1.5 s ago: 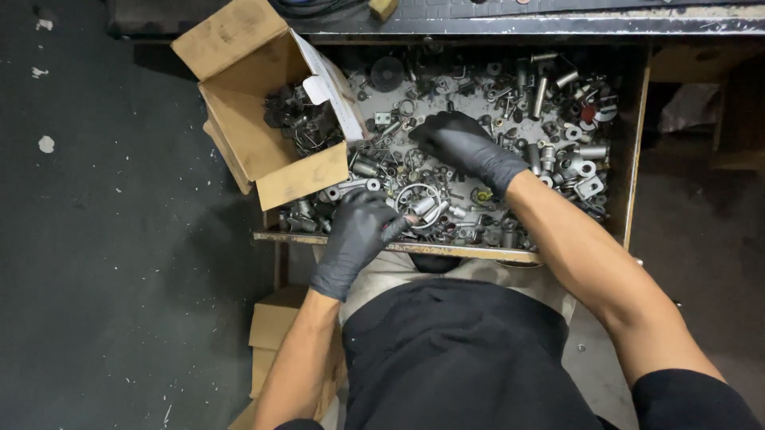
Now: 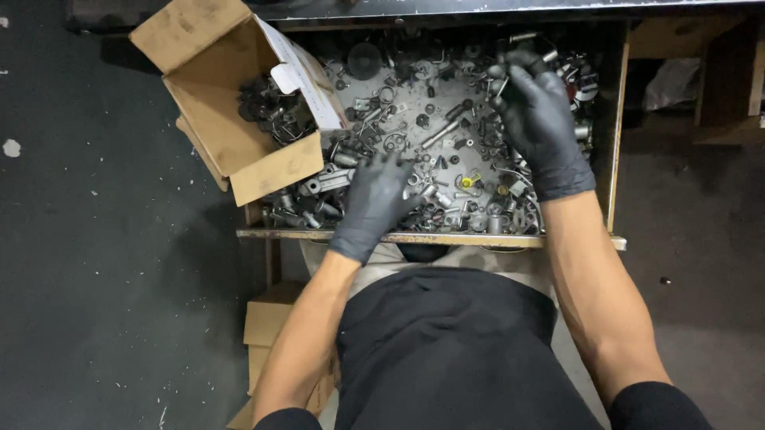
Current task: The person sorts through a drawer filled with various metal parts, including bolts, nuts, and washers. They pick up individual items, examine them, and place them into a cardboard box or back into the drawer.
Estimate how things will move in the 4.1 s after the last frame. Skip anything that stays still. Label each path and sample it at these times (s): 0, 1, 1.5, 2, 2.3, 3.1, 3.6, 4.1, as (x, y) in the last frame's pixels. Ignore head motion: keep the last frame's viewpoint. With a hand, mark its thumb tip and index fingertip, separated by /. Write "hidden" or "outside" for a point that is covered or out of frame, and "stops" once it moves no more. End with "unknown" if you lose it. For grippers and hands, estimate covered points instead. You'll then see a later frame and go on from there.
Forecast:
left hand: (424, 196)/(408, 174) (398, 181)/(397, 157) (396, 184)/(400, 194) (412, 159)/(412, 150) (460, 148)/(465, 130) (437, 179)/(436, 172) (501, 175)/(498, 137) (466, 165)/(466, 139)
right hand: (511, 66)/(510, 56) (522, 55)/(507, 82) (506, 64)/(486, 89) (475, 85)/(458, 104) (464, 88)/(427, 118) (557, 132)/(529, 147) (598, 130)/(564, 160) outside

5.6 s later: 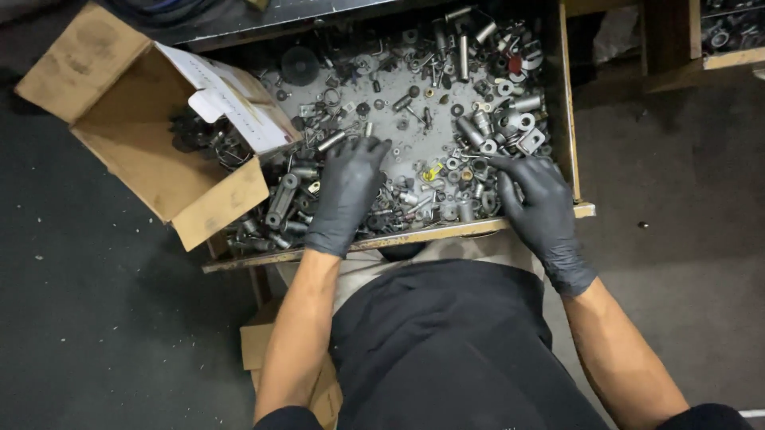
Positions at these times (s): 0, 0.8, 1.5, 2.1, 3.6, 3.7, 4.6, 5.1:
left hand: (381, 179)/(390, 148) (397, 174)/(394, 167) (395, 156)/(395, 156) (386, 157)/(391, 147) (401, 142)/(402, 135) (391, 150)/(390, 141) (397, 128)/(395, 120) (342, 133)/(348, 130)
right hand: (501, 174)/(487, 160) (494, 171)/(482, 159) (486, 117)/(454, 141) (468, 117)/(474, 104) (399, 135)/(403, 139) (402, 128)/(401, 130) (415, 90)/(397, 122) (461, 61)/(444, 82)

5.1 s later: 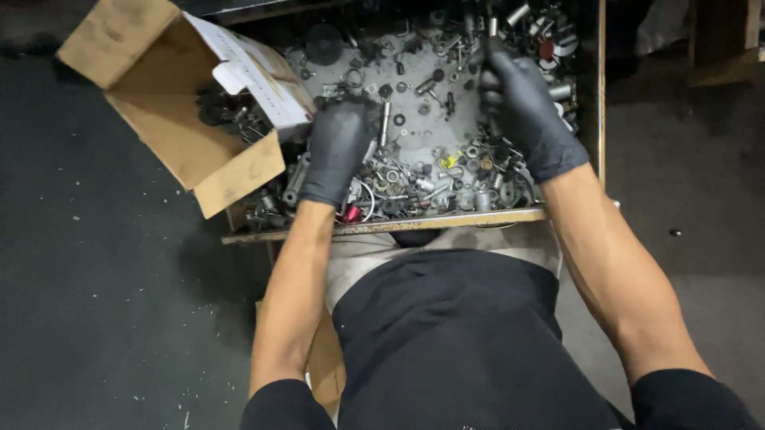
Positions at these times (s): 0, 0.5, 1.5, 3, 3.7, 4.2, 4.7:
left hand: (365, 115)/(371, 113) (363, 140)/(364, 129) (362, 134)/(365, 131) (402, 129)/(399, 123) (440, 130)/(427, 105) (423, 177)/(410, 149) (250, 201)/(239, 180)
right hand: (491, 45)/(472, 66) (488, 43)/(469, 66) (481, 48)/(462, 74) (541, 57)/(512, 83) (500, 77)/(474, 94) (456, 119)/(439, 85) (246, 108)/(204, 97)

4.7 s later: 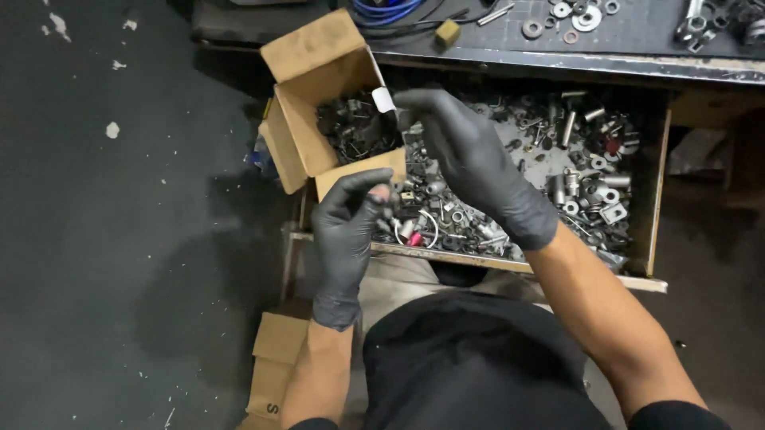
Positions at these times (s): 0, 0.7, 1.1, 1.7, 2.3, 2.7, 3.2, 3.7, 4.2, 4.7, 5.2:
left hand: (389, 189)/(383, 171) (475, 184)/(478, 161) (530, 189)/(518, 181) (638, 170)/(662, 129) (636, 179)/(637, 156) (625, 205)/(627, 182) (603, 212)/(608, 197) (612, 240)/(616, 214) (602, 216)/(610, 201) (611, 215)/(617, 199) (644, 195)/(644, 196)
right hand: (427, 115)/(399, 100) outside (635, 138)/(651, 103) outside (696, 179)/(706, 152) (623, 204)/(664, 180) (612, 219)/(615, 214) (604, 215)/(607, 211) (601, 218)/(607, 218) (601, 218)/(604, 218) (621, 209)/(629, 206)

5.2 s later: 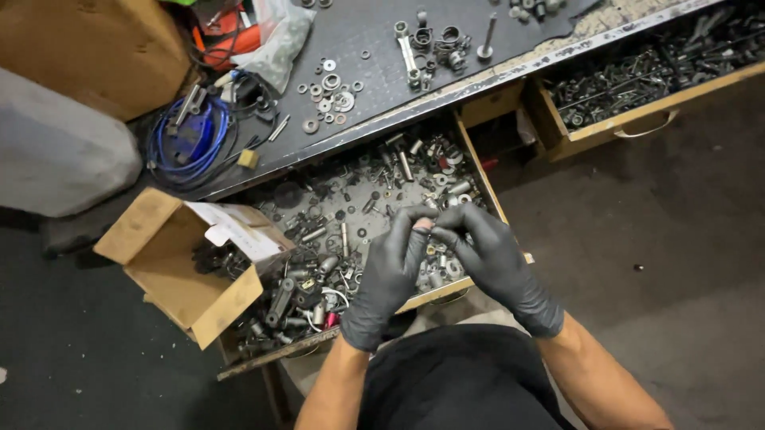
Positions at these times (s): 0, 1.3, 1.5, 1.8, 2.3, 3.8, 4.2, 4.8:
medium flange bolt: hidden hidden hidden hidden hidden (413, 229) (522, 77) (505, 37)
small metal nut: (433, 221) (459, 229) (490, 204) (550, 99) outside hidden hidden hidden
left hand: (427, 220)/(438, 215) (453, 210)/(463, 174) (470, 203)/(482, 162) (514, 175)/(514, 127) (466, 130)/(472, 106) (416, 231)/(410, 227) (433, 257)/(432, 227) (398, 239)/(378, 209)
right hand: (431, 232)/(435, 227) (458, 236)/(456, 217) (487, 211)/(484, 193) (544, 98)/(558, 80) outside (413, 237)/(407, 225) (502, 73)/(512, 68) (507, 114)/(501, 113)

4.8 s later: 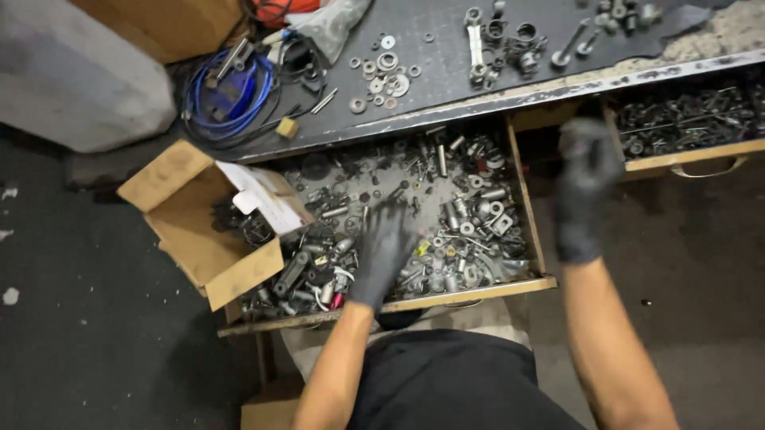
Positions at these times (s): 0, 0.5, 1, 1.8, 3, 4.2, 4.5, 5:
short dark bolt: (398, 191) (407, 190) (439, 205) hidden hidden hidden hidden hidden
left hand: (423, 235)/(409, 201) (416, 271)/(406, 238) (394, 253)/(401, 236) (484, 249)/(492, 227) (387, 288)/(374, 254) (390, 276)/(385, 258) (379, 269)/(377, 250) (370, 272)/(351, 249)
right hand: (571, 130)/(564, 129) (410, 195)/(412, 187) (444, 191)/(431, 194) (645, 59)/(664, 61) (348, 208)/(329, 195) (321, 196)/(314, 188) (332, 202)/(335, 200) (387, 236)/(387, 232)

